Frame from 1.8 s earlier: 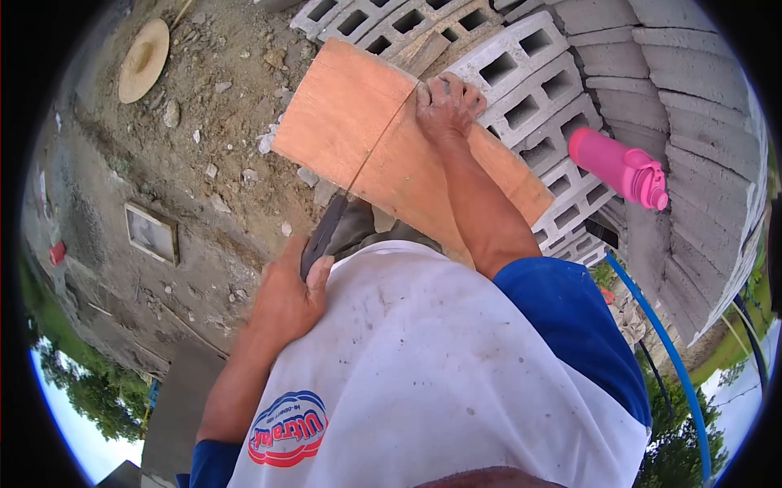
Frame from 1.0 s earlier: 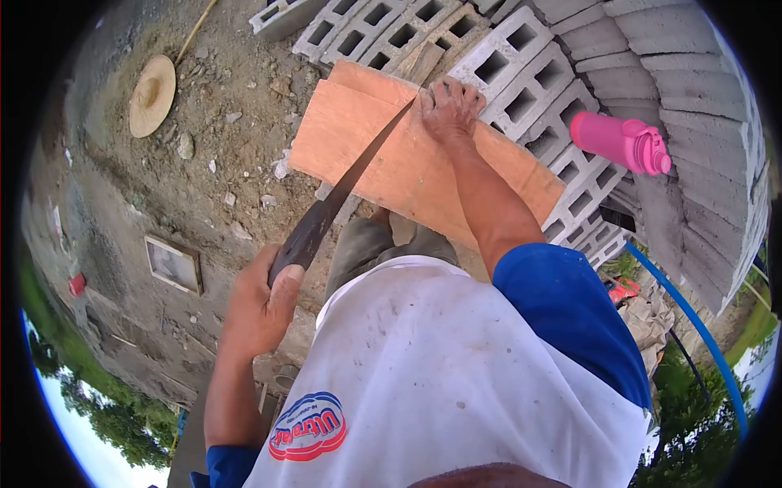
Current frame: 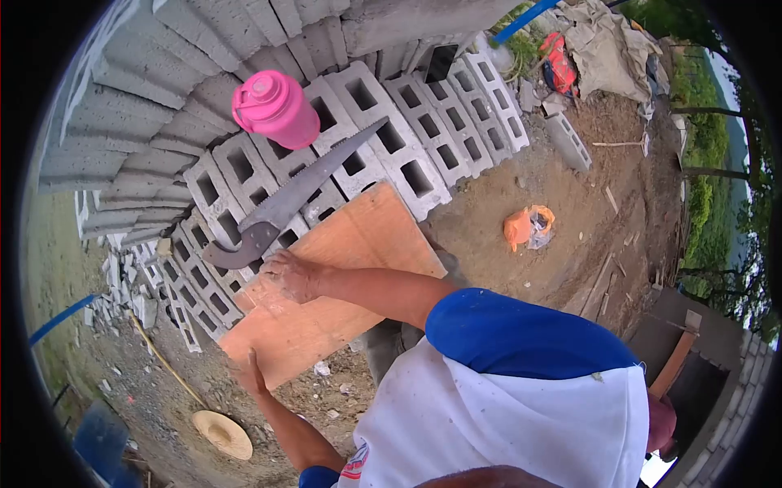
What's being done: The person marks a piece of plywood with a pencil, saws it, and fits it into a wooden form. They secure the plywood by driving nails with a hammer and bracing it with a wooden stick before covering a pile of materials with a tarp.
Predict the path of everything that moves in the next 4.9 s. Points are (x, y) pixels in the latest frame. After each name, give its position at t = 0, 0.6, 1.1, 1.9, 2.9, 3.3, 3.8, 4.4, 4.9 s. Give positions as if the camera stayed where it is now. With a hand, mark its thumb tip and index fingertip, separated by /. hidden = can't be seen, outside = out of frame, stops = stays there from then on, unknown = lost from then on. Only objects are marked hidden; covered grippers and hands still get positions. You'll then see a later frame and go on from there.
notched plywood board: (332, 293) (326, 335) (319, 345) (329, 338) outside (515, 486) (593, 433) outside outside
small plywood offcut strip: hidden hidden hidden hidden outside (461, 355) (436, 334) hidden hidden
left hand: (253, 348)/(228, 356) (270, 410)/(268, 428) (258, 400)/(257, 427) (260, 461)/(262, 475) outside outside (600, 453)/(608, 447) (588, 485)/(598, 484) outside
right hand: (285, 295)/(265, 278) (458, 78)/(480, 74) (433, 65)/(459, 57) (463, 140)/(471, 132) outside (484, 346)/(476, 340) (435, 342)/(413, 332) (487, 449)/(478, 447) (514, 483)/(512, 475)

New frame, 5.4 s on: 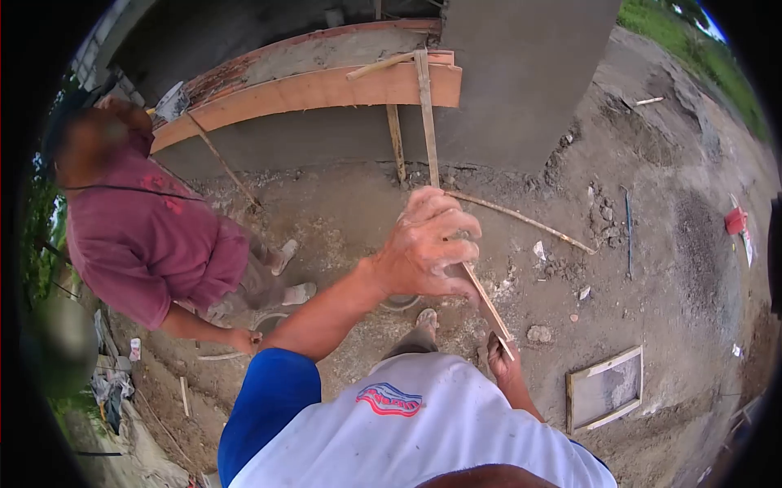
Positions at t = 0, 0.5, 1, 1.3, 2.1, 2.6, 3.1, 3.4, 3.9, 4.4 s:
notched plywood board: (486, 305) (495, 93) (475, 77) (457, 82) (454, 88) (452, 86) (453, 84) (455, 86) (460, 76) (470, 71)
left hand: (471, 296)/(467, 239) (475, 49)/(470, 47) (471, 47)/(468, 45) (462, 51)/(459, 50) (461, 62)/(455, 56) (460, 59)/(451, 58) (460, 57)/(451, 59) (460, 62)/(451, 64) (459, 62)/(451, 63) (469, 67)/(461, 68)
right hand: (505, 335)/(496, 328) (530, 165)/(528, 163) (475, 122)/(473, 123) (460, 127)/(458, 129) (453, 120)/(449, 124) (451, 121)/(448, 123) (450, 119)/(447, 122) (454, 116)/(449, 119) (462, 97)/(461, 103) (462, 117)/(467, 114)

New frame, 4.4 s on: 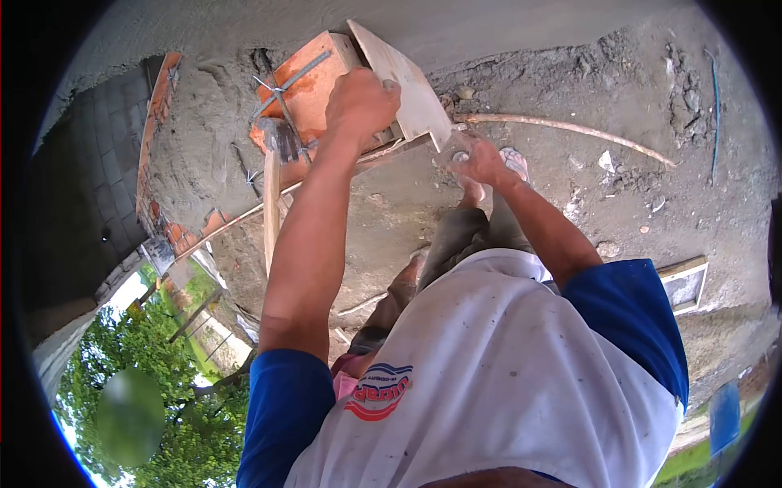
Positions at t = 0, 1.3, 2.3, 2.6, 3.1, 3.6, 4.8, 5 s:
notched plywood board: (407, 88) (454, 269) (409, 393) (378, 404) (384, 379) (413, 406) (474, 460) (484, 463)
left hand: (397, 85)/(381, 94) (444, 339)/(442, 332) (445, 372)/(448, 369) (421, 376)/(424, 372) (446, 392)/(451, 389) (464, 402)/(465, 399) (503, 466)/(505, 465) (512, 464)/(512, 465)
right hand: (449, 164)/(453, 130) (503, 270)/(507, 256) (395, 391)/(393, 388) (372, 407)/(369, 405) (371, 380)/(370, 379) (395, 408)/(396, 406) (459, 465)/(459, 465) (470, 469)/(471, 468)

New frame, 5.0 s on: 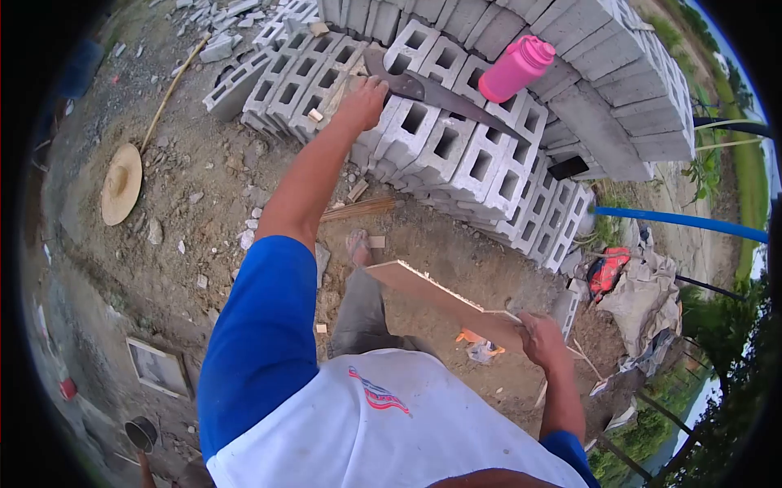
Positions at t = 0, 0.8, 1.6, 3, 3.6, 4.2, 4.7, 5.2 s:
notched plywood board: (446, 305) (418, 139) (354, 156) (374, 150) (358, 149) (374, 157) (364, 151) (352, 139)
hand saw: (430, 93) (153, 118) (340, 154) (337, 101) (344, 165) (335, 126) (264, 184) (310, 117)
left hand: (375, 103)/(384, 88) (146, 218)/(136, 225) (341, 191)/(319, 178) (333, 135)/(324, 137) (340, 175)/(323, 176) (331, 144)/(316, 148) (285, 224)/(274, 236) (317, 130)/(305, 146)
right hand: (520, 331)/(522, 322) (417, 95)/(410, 93) (342, 99)/(344, 98) (342, 101)/(350, 105) (341, 100)/(350, 105) (340, 97)/(348, 103) (344, 94)/(351, 92) (366, 78)/(376, 81)

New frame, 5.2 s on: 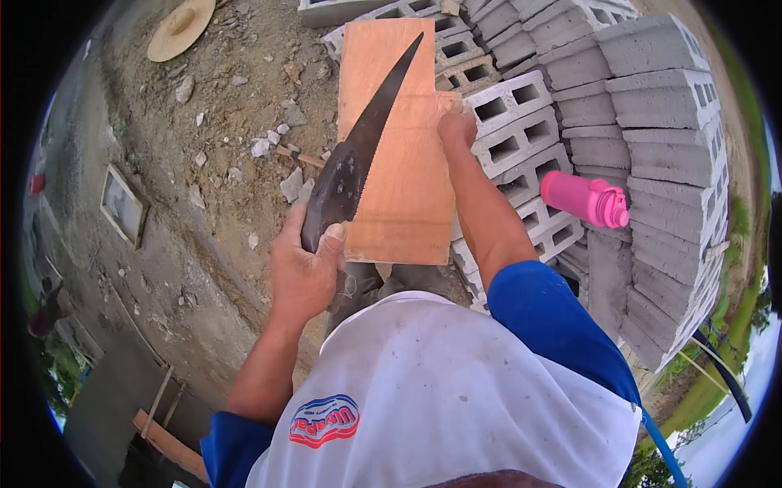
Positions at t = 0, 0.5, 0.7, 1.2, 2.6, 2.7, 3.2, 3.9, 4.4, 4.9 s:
notched plywood board: (397, 152) (385, 141) (383, 138) (381, 141) (384, 133) (383, 132) (383, 136) (375, 140) (369, 159) (176, 285)
hand saw: (360, 146) (421, 177) (427, 180) (449, 191) (435, 156) (441, 144) (283, 168) (303, 167) (285, 240) (249, 418)
left hand: (343, 221)/(330, 203) (387, 254)/(374, 217) (399, 256)/(387, 217) (427, 268)/(413, 231) (423, 209)/(410, 193) (426, 198)/(414, 185) (301, 257)/(281, 231) (312, 190)/(306, 172) (303, 263)/(285, 237) (265, 417)/(256, 413)
right hand: (451, 105)/(459, 112) (441, 130)/(463, 115) (441, 131)/(458, 115) (444, 133)/(458, 114) (442, 124)/(452, 103) (441, 126)/(452, 104) (440, 118)/(450, 102) (429, 110)/(443, 106) (376, 104)/(383, 102) (143, 275)/(154, 245)

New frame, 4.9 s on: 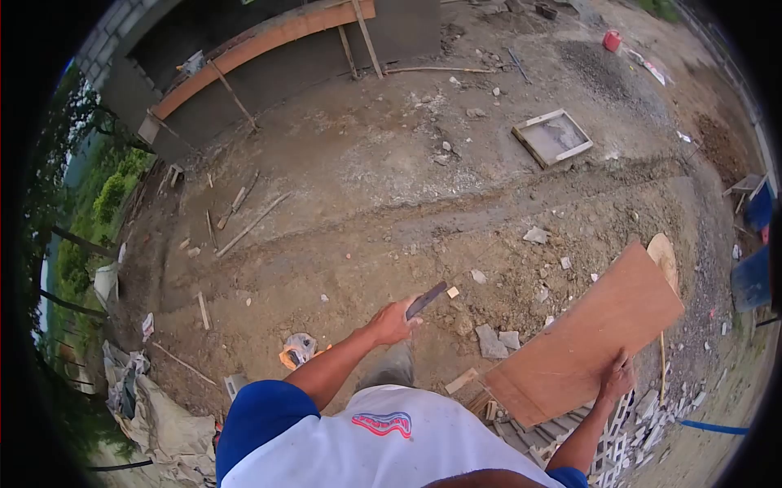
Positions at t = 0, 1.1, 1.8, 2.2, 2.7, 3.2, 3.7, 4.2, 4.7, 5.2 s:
notched plywood board: (586, 338) (455, 117) (391, 56) (338, 47) (293, 58) (275, 66) (273, 69) (263, 71) stops
hand saw: (426, 299) (314, 161) (259, 49) (251, 63) (221, 56) (218, 46) (219, 54) stops
left hand: (419, 323)/(418, 299) (320, 172)/(305, 166) (276, 50)/(263, 46) (263, 61)/(253, 59) (225, 55)/(218, 55) (222, 43)/(216, 48) (203, 43)/(202, 43) (192, 57)/(193, 57) (188, 62)/(189, 62) (199, 60)/(199, 60)
right hand: (623, 350)/(621, 357) (470, 117)/(475, 120) (401, 53)/(407, 54) (345, 41)/(350, 41) (302, 52)/(304, 51) (282, 62)/(284, 62) (277, 64)/(279, 64) (264, 67)/(266, 67) (261, 69)/(263, 70) (259, 74)/(262, 75)

